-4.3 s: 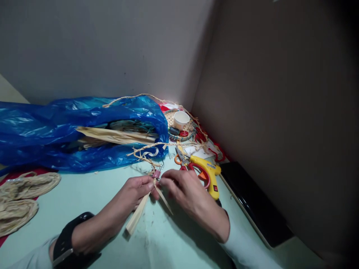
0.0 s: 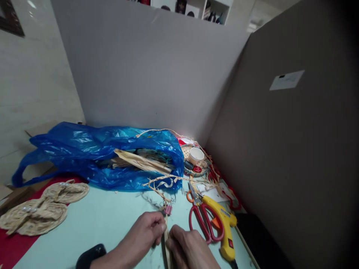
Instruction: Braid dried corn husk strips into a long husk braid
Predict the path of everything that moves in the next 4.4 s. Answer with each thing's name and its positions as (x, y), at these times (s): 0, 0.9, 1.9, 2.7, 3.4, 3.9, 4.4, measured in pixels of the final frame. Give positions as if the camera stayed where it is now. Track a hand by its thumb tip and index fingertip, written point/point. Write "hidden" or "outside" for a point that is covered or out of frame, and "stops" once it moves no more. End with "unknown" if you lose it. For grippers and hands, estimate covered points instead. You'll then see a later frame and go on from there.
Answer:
corn husk braid: (166, 223) (168, 223) (165, 225) (164, 242) (160, 240) (159, 240) (159, 236)
wide dried corn husk: (140, 161) (135, 161) (191, 238) (178, 234) (178, 239) (178, 240) (183, 249)
left hand: (168, 225)/(161, 234) (162, 229)/(164, 242) (172, 227)/(170, 229) (180, 238)/(182, 224) (175, 235)/(183, 222) (176, 237)/(184, 223) (178, 240)/(182, 228)
right hand: (172, 238)/(172, 251) (143, 163)/(145, 160) (183, 226)/(186, 226) (177, 235)/(174, 222) (174, 238)/(173, 224) (175, 237)/(174, 223) (181, 254)/(182, 225)

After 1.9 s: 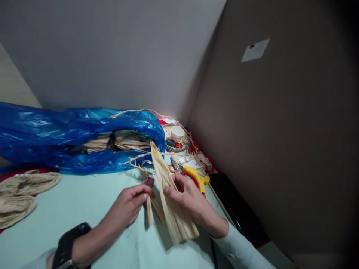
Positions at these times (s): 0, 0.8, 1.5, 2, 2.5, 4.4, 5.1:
corn husk braid: (148, 194) (147, 206) (144, 206) (143, 205) (143, 202) hidden (161, 204)
wide dried corn husk: (169, 196) (160, 197) (160, 201) (160, 201) (164, 205) (165, 209) (153, 201)
left hand: (154, 193)/(153, 196) (161, 200)/(163, 190) (157, 198)/(165, 188) (159, 199)/(165, 188) (160, 202)/(164, 193) unknown
right hand: (163, 189)/(166, 189) (159, 198)/(157, 189) (157, 201)/(156, 191) (157, 200)/(157, 190) (159, 207)/(161, 188) (157, 198)/(166, 199) unknown

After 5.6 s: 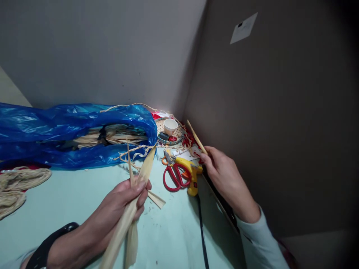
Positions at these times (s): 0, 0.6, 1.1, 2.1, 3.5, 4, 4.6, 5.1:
corn husk braid: (151, 195) (151, 195) (151, 195) (139, 189) (143, 179) (143, 177) (145, 179) (144, 181)
wide dried corn husk: (131, 208) (165, 235) (164, 242) (149, 186) (157, 176) (152, 178) (146, 193) (148, 220)
long tan corn husk strip: (200, 145) (210, 177) stops
narrow pale corn husk strip: (132, 228) (171, 208) (182, 198) (198, 183) stops
left hand: (149, 180)/(151, 187) (173, 223)/(173, 239) (176, 238)/(175, 250) (143, 187)/(141, 191) (147, 182)/(148, 186) (145, 178)/(146, 184) (147, 181)/(142, 197) (147, 187)/(145, 191)
right hand: (200, 152)/(198, 156) (165, 181)/(158, 192) (170, 199)/(171, 209) (155, 191)/(155, 196) (155, 184)/(156, 192) (150, 182)/(153, 198) (147, 189)/(143, 199) (152, 184)/(154, 189)

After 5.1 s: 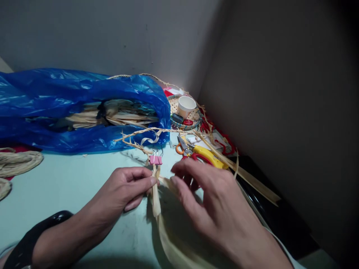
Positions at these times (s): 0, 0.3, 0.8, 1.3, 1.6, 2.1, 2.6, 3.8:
wide dried corn husk: (164, 232) (165, 237) (167, 237) (153, 238) (156, 191) (185, 257) (211, 260) (198, 253)
left hand: (160, 185)/(157, 189) (161, 187)/(156, 190) (158, 179)/(156, 189) (160, 183)/(150, 195) (158, 182)/(156, 193) (159, 183)/(157, 190) (157, 188)/(157, 196) (166, 183)/(161, 184)
right hand: (169, 183)/(170, 189) (162, 182)/(163, 196) (156, 187)/(163, 198) (165, 195)/(164, 207) (154, 215)/(145, 214) (152, 189)/(149, 185) (152, 183)/(157, 204) (154, 188)/(155, 210)

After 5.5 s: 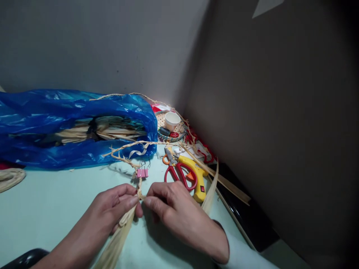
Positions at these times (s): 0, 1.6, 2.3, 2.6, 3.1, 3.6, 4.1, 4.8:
wide dried corn husk: (119, 239) (116, 249) (111, 252) (109, 253) (105, 255) (110, 256) (110, 253) (109, 248)
long tan corn husk strip: (223, 180) (151, 227) (145, 207) (156, 240) (144, 204) (180, 268) (172, 265) (183, 262)
left hand: (147, 197)/(142, 205) (147, 192)/(145, 195) unknown
right hand: (150, 198)/(148, 218) (144, 201)/(152, 227) (146, 210)/(155, 228) (148, 194)/(156, 198) (146, 207)/(143, 220) (144, 197)/(153, 215) (140, 201)/(145, 222) (142, 196)/(147, 218)

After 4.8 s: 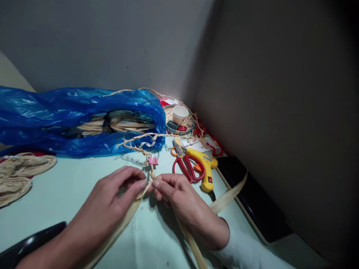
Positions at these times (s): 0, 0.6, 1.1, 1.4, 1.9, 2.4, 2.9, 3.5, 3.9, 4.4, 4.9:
corn husk braid: (153, 176) (152, 178) (150, 178) (151, 178) (151, 180) (149, 181) (149, 183) (150, 181) (146, 185) (150, 183) (151, 186)
wide dried corn husk: (125, 221) (103, 254) (108, 250) (110, 250) (115, 238) (107, 243) (108, 248) (143, 189) (151, 210) (163, 245) (158, 245)
long tan corn husk strip: (190, 239) (202, 260) (198, 262) (177, 230) (151, 192) (141, 237) (138, 238) (147, 241) (154, 254) (150, 216) (109, 253)
left hand: (150, 183)/(148, 190) (156, 187)/(151, 200) (153, 182)/(146, 200) (155, 185)/(150, 200) (154, 181)/(149, 197) (157, 187)/(159, 191) (152, 186)/(150, 178) (148, 193)/(145, 202) (143, 213)/(149, 211) (155, 187)/(154, 188) (160, 193)/(151, 198)
right hand: (152, 182)/(156, 200) (164, 192)/(160, 197) (159, 191)/(158, 200) (160, 198)/(150, 202) (145, 210)/(137, 207) (146, 194)/(145, 196) (156, 192)/(151, 208) (151, 186)/(152, 199) (147, 191)/(147, 205) (146, 188)/(151, 194) (156, 195)/(154, 193)

